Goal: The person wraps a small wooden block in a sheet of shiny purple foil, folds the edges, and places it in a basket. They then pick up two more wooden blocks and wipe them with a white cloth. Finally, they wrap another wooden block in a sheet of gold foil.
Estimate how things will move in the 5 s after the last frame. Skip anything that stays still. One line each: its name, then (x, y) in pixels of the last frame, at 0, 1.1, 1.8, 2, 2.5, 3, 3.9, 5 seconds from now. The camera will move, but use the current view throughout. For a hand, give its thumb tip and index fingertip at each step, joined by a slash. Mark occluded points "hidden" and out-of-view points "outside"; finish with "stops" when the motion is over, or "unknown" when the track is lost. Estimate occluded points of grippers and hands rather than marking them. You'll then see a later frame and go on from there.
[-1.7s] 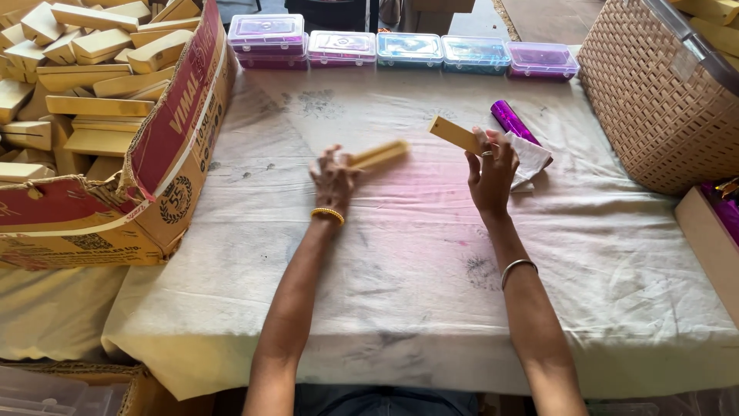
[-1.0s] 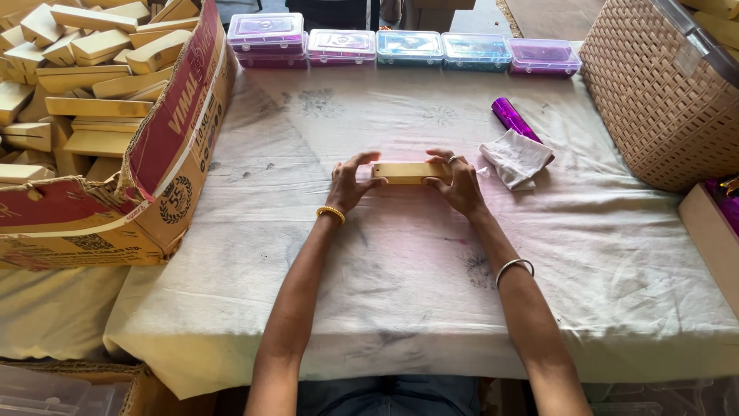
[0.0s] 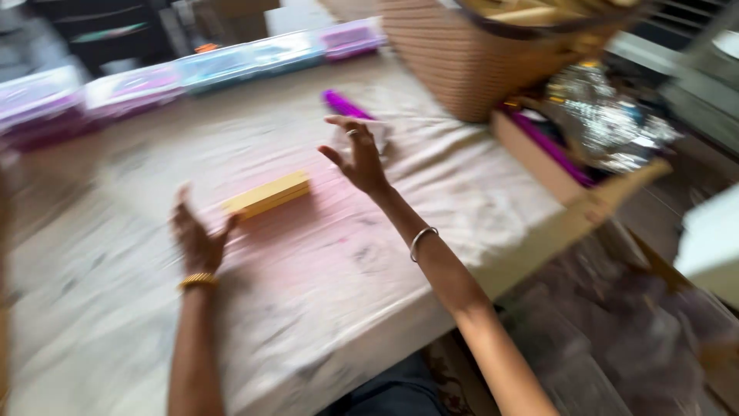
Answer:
gold and silver foil sheet: (589, 104) (589, 104) (579, 72) (583, 62) (602, 52) (623, 38) (348, 124) (245, 165)
left hand: (240, 215)/(181, 186) (202, 210)/(160, 195) (257, 189)/(238, 174) (435, 156)/(453, 141) (584, 173)/(557, 129) (568, 184)/(546, 144) (318, 160)/(303, 134) (206, 186)/(196, 177)
right hand: (322, 149)/(332, 119) (579, 113)/(582, 109) (586, 101)/(579, 105) (573, 102)/(568, 109) (579, 109)/(573, 111) (614, 66)/(604, 72) (378, 66)/(382, 78) (298, 148)/(300, 134)

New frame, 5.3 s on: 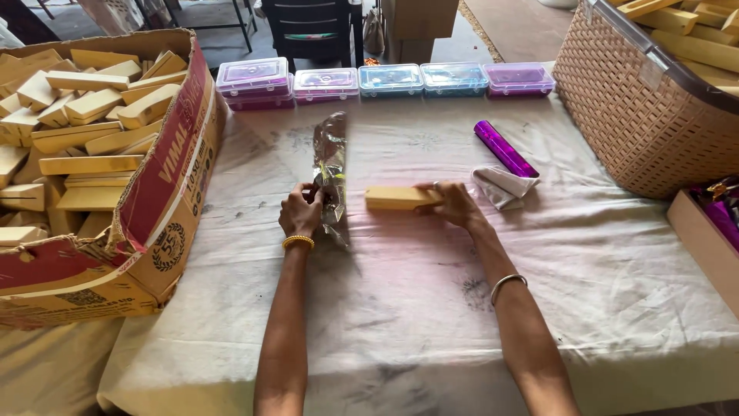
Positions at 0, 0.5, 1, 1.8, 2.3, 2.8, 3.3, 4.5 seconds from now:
wooden block: (402, 194) (460, 175) stops
wooden block: (402, 205) (453, 185) stops
gold and silver foil sheet: (331, 179) (364, 203) (386, 198) (386, 204) (394, 204) (389, 207) (379, 212) (406, 222)
left hand: (320, 191)/(312, 187) (365, 195)/(357, 198) (371, 190)/(350, 174) (374, 202)/(371, 186) (378, 206)/(369, 178) (388, 204)/(350, 173) (380, 210)/(325, 195) (428, 232)/(403, 187)
right hand: (420, 208)/(420, 181) (412, 177)/(429, 149) (401, 212)/(391, 194) (381, 216)/(399, 185) (357, 202)/(357, 179) (387, 188)/(403, 165) (379, 192)/(394, 189) (408, 167)/(412, 152)

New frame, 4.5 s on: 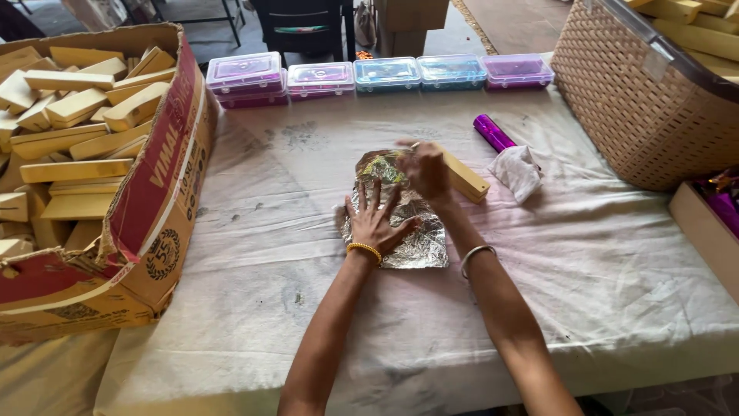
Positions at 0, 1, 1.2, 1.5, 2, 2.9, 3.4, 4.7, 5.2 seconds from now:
wooden block: (461, 172) (459, 138) (401, 155) (385, 177) (382, 181) (370, 162) (370, 170) (359, 186) (359, 189)
wooden block: (458, 184) (456, 149) (402, 166) (380, 189) (373, 192) (364, 177) (365, 183) (351, 193) (349, 194)
gold and silver foil sheet: (397, 213) (394, 205) (393, 213) (394, 215) (400, 217) (398, 221) (391, 222) (383, 209) (383, 215)
left hand: (419, 223)/(393, 178) (416, 215)/(387, 182) (417, 216)/(387, 179) (419, 216)/(386, 183) (419, 217)/(387, 183) (374, 157)/(346, 147) (367, 172)/(344, 163) (358, 188)/(350, 177) (358, 185)/(348, 182)
right hand: (399, 158)/(402, 142) (457, 159)/(464, 146) (416, 171)/(417, 152) (406, 190)/(403, 170) (403, 195)/(399, 178) (396, 181)/(392, 157) (389, 174)/(388, 155) (387, 189)/(389, 175) (389, 181)/(393, 173)

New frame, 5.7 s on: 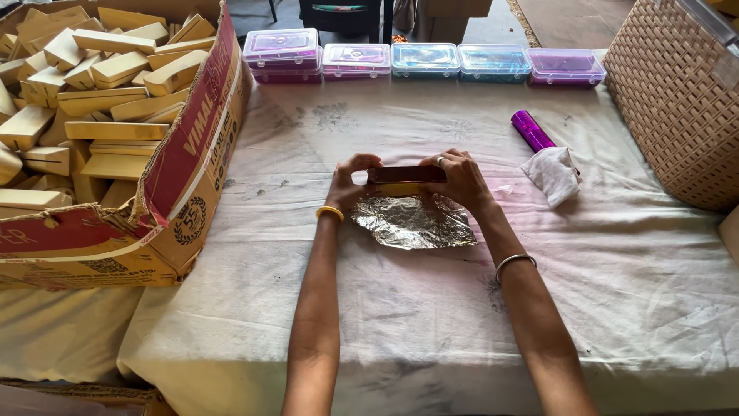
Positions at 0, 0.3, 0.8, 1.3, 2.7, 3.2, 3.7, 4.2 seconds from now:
gold and silver foil sheet: (412, 210) (411, 208) (411, 202) (414, 200) (404, 187) (401, 185) (404, 188) (408, 184)
left hand: (379, 189)/(377, 162) (386, 177)/(378, 146) (388, 183)/(390, 163) (395, 175)/(380, 147) (387, 190)/(372, 165) (388, 189)/(358, 147) (384, 177)/(351, 144) (382, 202)/(350, 145)
right hand: (421, 187)/(421, 166) (422, 186)/(422, 167) (417, 184)/(423, 168) (419, 189)/(426, 158) (414, 192)/(424, 169) (419, 186)/(427, 169) (424, 194)/(426, 172) (433, 200)/(434, 177)

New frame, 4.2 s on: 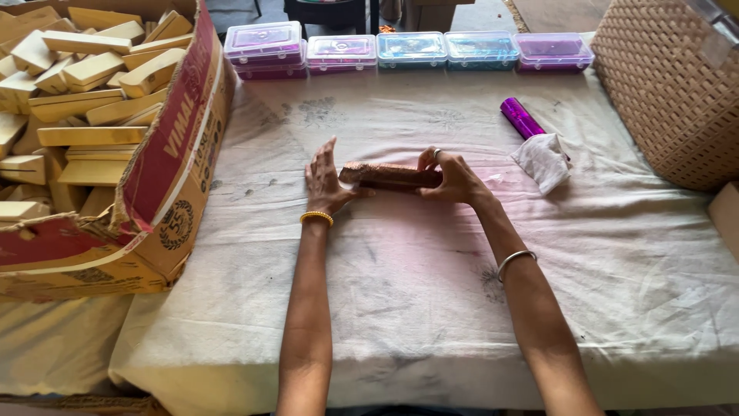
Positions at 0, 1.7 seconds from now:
gold and silver foil sheet: (395, 177) (449, 135)
right hand: (420, 192)/(420, 169) outside/(704, 410)

